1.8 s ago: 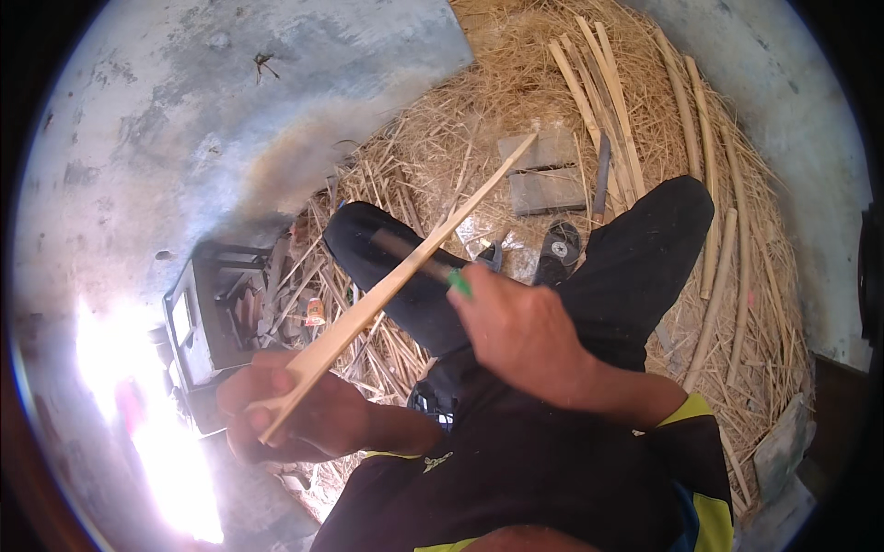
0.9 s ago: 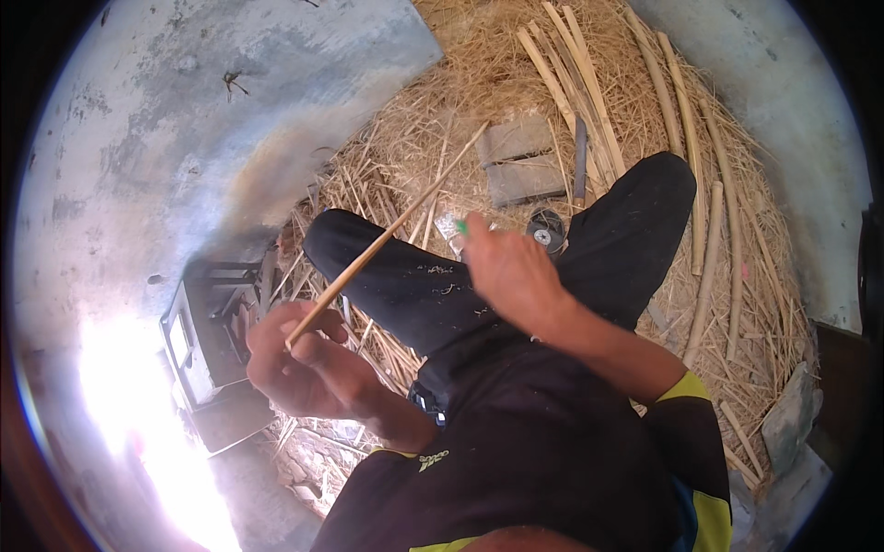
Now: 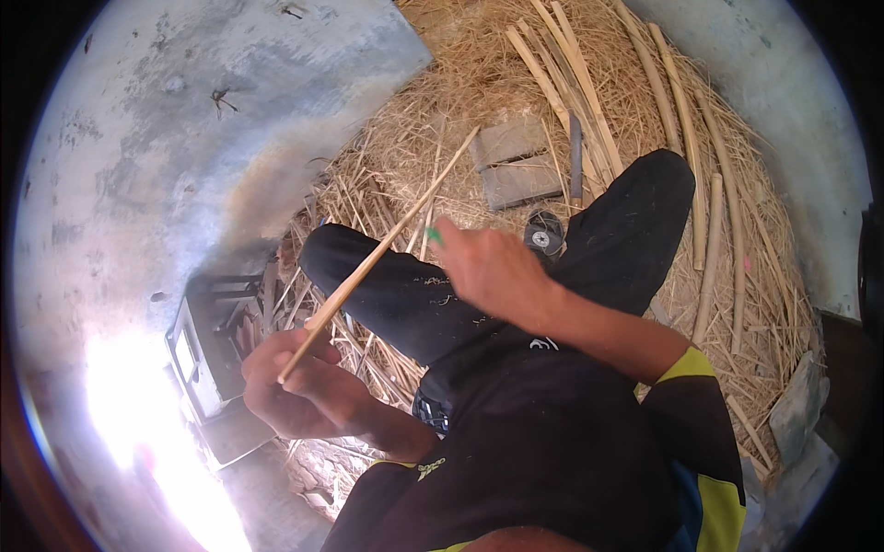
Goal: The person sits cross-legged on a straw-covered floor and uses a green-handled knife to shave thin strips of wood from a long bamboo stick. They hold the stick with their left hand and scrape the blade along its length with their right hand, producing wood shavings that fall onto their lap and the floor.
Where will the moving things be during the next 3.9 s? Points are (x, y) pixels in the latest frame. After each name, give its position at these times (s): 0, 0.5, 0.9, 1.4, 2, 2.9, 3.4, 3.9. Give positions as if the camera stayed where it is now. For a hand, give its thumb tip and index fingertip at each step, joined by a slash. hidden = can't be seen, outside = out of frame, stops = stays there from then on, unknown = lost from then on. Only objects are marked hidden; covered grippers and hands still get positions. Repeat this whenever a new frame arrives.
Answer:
long bamboo strip: (378, 251) (375, 238) (357, 250) (384, 257) (333, 290) (333, 301) (335, 299) (342, 286)
green-handled knife: (432, 233) (433, 200) (427, 206) (491, 166) (380, 295) (414, 243) (431, 237) (436, 214)
left hand: (283, 382)/(277, 351) (262, 375)/(261, 342) (242, 367)/(247, 339) (269, 397)/(265, 363) (203, 474)/(209, 445) (218, 469)/(221, 443) stops
right hand: (449, 241)/(461, 234) (453, 221)/(463, 212) (452, 208)/(456, 199) (505, 185)/(506, 178) (391, 309)/(402, 290) (443, 253)/(453, 236) (438, 250)/(451, 240) (458, 223)/(465, 212)

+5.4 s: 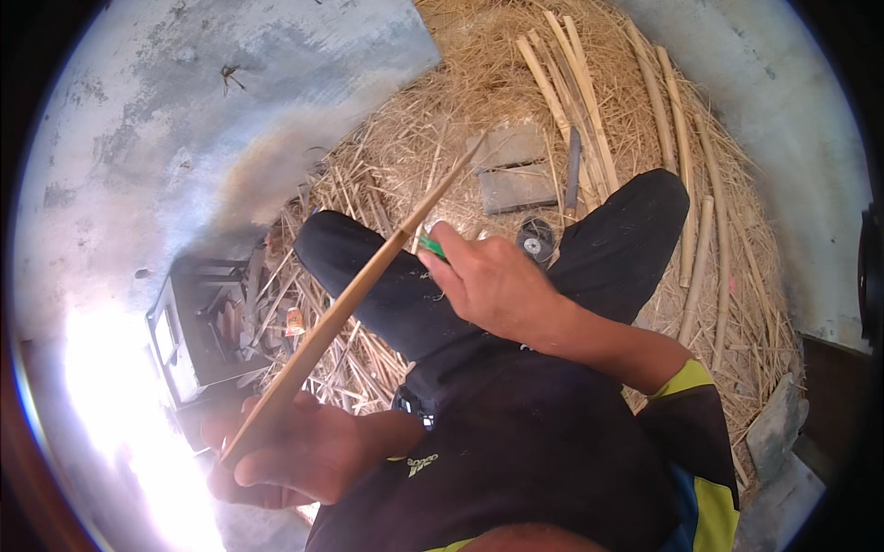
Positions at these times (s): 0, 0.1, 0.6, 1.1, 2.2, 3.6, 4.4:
long bamboo strip: (359, 287) (353, 278) (346, 296) (347, 273) (358, 293) (400, 240) (394, 236)
green-handled knife: (427, 244) (414, 239) (520, 203) (466, 199) (394, 315) (460, 268) (456, 227)
left hand: (227, 453)/(232, 433) (211, 467)/(224, 434) (233, 462)/(240, 428) (220, 464)/(224, 427) (271, 460)/(244, 419) (372, 341)/(359, 343) (335, 354)/(313, 325)
right hand: (434, 259)/(448, 245) (425, 257)/(439, 241) (508, 219)/(515, 210) (460, 222)/(471, 215) (420, 331)/(428, 305) (467, 288)/(480, 279) (456, 248)/(469, 241)

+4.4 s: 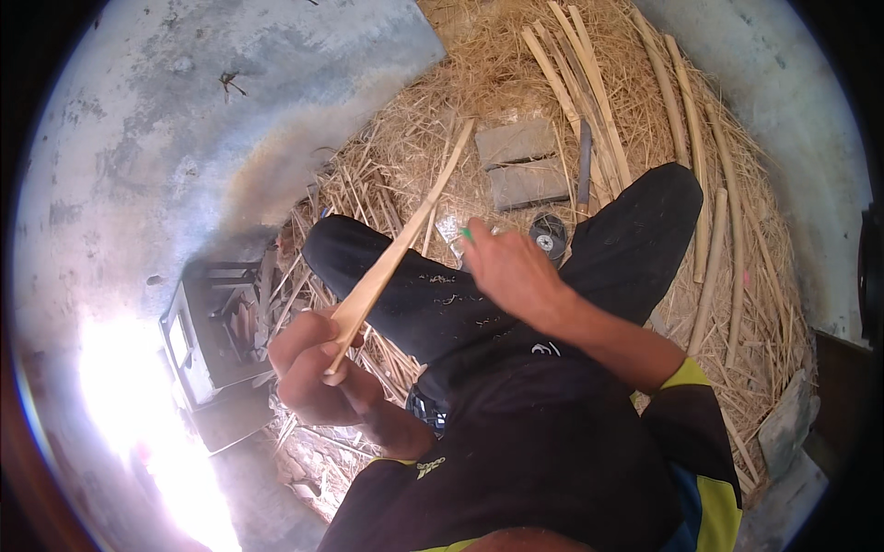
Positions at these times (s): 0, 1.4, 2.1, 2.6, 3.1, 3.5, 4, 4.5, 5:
long bamboo strip: (395, 254) (386, 288) (408, 251) (421, 247) (415, 251) (412, 251) (423, 269) (412, 280) (400, 324)
green-handled knife: (464, 232) (416, 281) (456, 258) (486, 216) (451, 229) (491, 216) (478, 237) (485, 229) (455, 308)
left hand: (340, 376)/(318, 346) (258, 508)/(252, 458) (309, 383)/(334, 313) (309, 388)/(376, 348) (309, 355)/(371, 333) (300, 364)/(360, 338) (337, 371)/(368, 367) (278, 415)/(324, 401) (227, 504)/(262, 496)
right hand: (464, 253)/(477, 245) (425, 305)/(440, 289) (456, 273)/(471, 260) (479, 238)/(495, 229) (473, 239)/(484, 224) (496, 232)/(508, 220) (483, 259)/(496, 250) (486, 244)/(499, 235) (464, 319)/(481, 308)

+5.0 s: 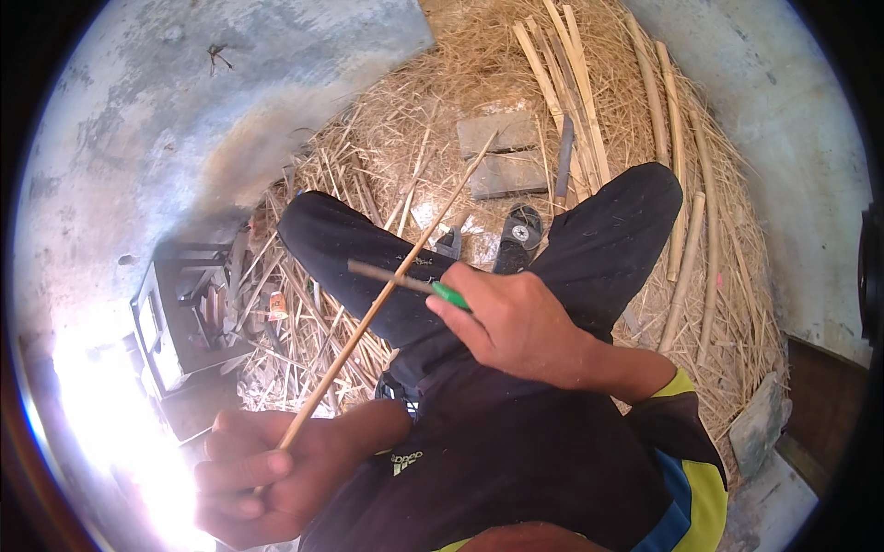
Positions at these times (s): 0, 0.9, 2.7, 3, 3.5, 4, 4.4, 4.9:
long bamboo strip: (380, 301) (372, 326) (374, 293) (376, 283) (364, 274) (359, 271) (351, 293) (365, 299)
green-handled knife: (434, 288) (460, 271) (449, 224) (453, 208) (455, 201) (465, 196) (441, 243) (406, 263)
left hand: (196, 499)/(233, 489) (222, 499)/(246, 489) (196, 458)/(215, 452) (182, 461)/(221, 461) (162, 449)/(221, 455) (153, 443)/(215, 454) (162, 459)/(227, 465) (176, 471)/(246, 482)
right hand: (443, 301)/(461, 290) (450, 308)/(466, 299) (474, 241)/(479, 230) (476, 222)/(482, 211) (472, 203)/(481, 192) (457, 212)/(463, 203) (441, 264)/(453, 250) (424, 282)/(428, 267)

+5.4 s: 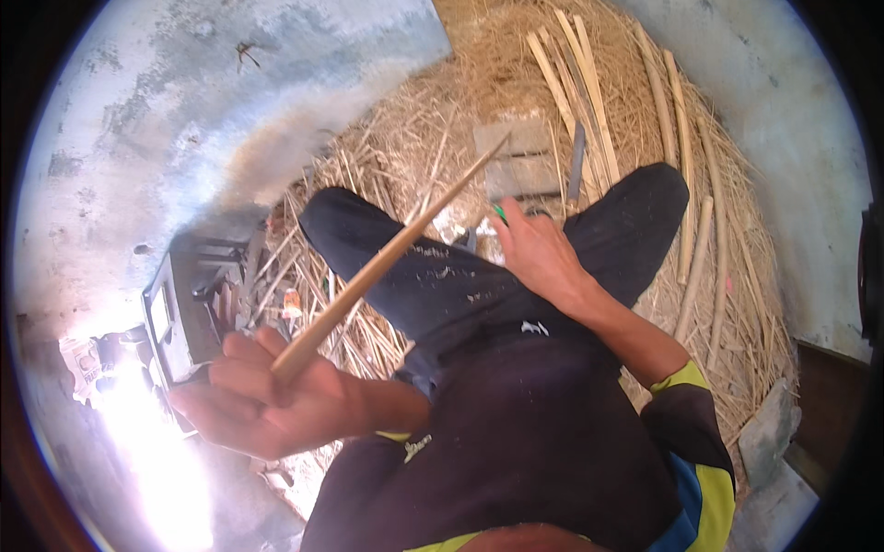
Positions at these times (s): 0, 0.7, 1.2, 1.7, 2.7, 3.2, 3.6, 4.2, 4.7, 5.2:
long bamboo strip: (383, 262) (393, 253) (360, 268) (387, 246) (387, 258) (392, 253) (386, 248) (397, 244) (400, 255) (367, 259)
green-handled knife: (497, 210) (507, 187) (505, 186) (550, 168) (473, 215) (450, 228) (483, 205) (509, 186) (513, 172) (497, 170)
left hand: (176, 393)/(244, 421) (178, 397)/(247, 418) (174, 400)/(242, 420) (167, 391)/(236, 411) (182, 435)/(259, 431) (183, 433)/(253, 432) (178, 419)/(250, 424) (178, 426)/(253, 424) (177, 414)/(247, 425) (163, 387)/(228, 406)
right hand: (499, 228)/(505, 215) (509, 202)/(514, 192) (512, 191)/(516, 184) (542, 174)/(549, 163) (472, 243)/(486, 235) (475, 238)/(486, 230) (487, 226)/(496, 217) (505, 198)/(511, 190) (518, 182)/(515, 170) (496, 169)/(497, 178)

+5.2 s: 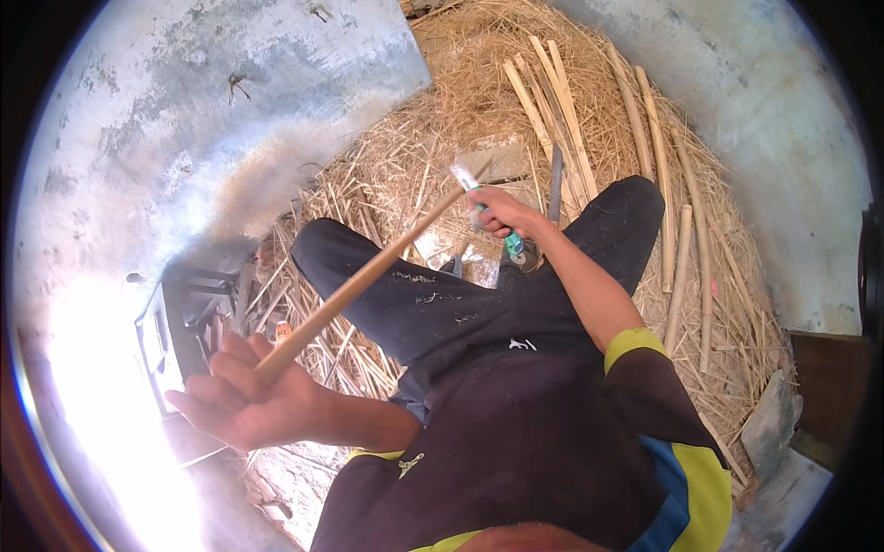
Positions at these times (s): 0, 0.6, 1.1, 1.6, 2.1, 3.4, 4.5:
long bamboo strip: (362, 280) (376, 275) (377, 285) (380, 275) (378, 275) (401, 298) (394, 282)
green-handled knife: (478, 197) (515, 180) (451, 247) (470, 233) (458, 235) (441, 300) (456, 231)
left hand: (171, 398)/(235, 419) (188, 425)/(256, 431) (198, 437)/(274, 437) (195, 438)/(265, 436) (194, 435)/(261, 436) (274, 471)/(320, 452) (261, 465)/(292, 443)
right hand: (477, 196)/(478, 204) (518, 196)/(521, 191) (446, 271)/(458, 262) (466, 252)/(475, 242) (473, 240)/(481, 231) (455, 308)/(468, 298) (462, 244)/(471, 233)

